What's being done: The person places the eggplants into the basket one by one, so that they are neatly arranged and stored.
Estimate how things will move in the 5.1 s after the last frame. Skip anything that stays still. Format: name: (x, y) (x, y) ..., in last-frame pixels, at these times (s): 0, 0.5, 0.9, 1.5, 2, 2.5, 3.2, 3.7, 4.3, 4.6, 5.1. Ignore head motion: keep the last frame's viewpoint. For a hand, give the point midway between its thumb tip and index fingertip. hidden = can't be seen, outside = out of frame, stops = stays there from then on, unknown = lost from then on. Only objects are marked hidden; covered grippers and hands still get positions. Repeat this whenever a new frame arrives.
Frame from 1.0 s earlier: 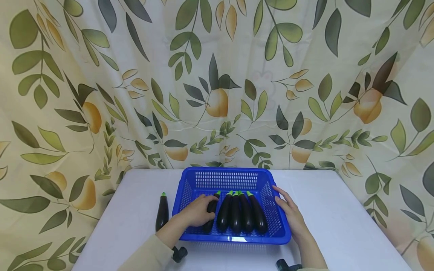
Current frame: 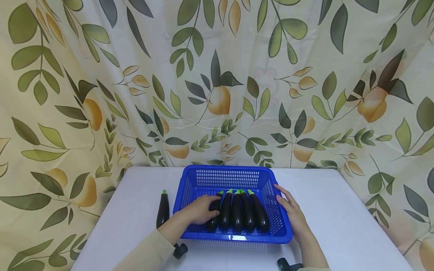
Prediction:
left hand: (228, 204) (226, 203) (225, 198) (221, 189) (215, 186) (202, 185) (186, 184) (181, 189) (176, 198) (176, 201) (176, 204)

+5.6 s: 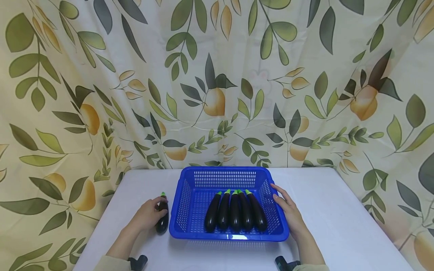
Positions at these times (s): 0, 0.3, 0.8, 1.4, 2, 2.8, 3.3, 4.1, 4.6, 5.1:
dark purple eggplant with green stem: (163, 213) (163, 212) (161, 209) (160, 205) (162, 200) (166, 196) (170, 194) (177, 192) (181, 191) (184, 191)
left hand: (174, 205) (174, 205) (173, 203) (173, 198) (174, 194) (178, 189) (182, 188) (190, 184) (193, 183) (197, 184)

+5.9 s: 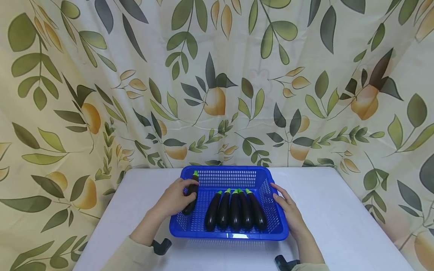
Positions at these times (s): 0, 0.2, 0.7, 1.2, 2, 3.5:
dark purple eggplant with green stem: (191, 193) (193, 196) (198, 201) (198, 202) (197, 206) hidden
left hand: (205, 189) (207, 191) (211, 197) (211, 200) (210, 204) unknown

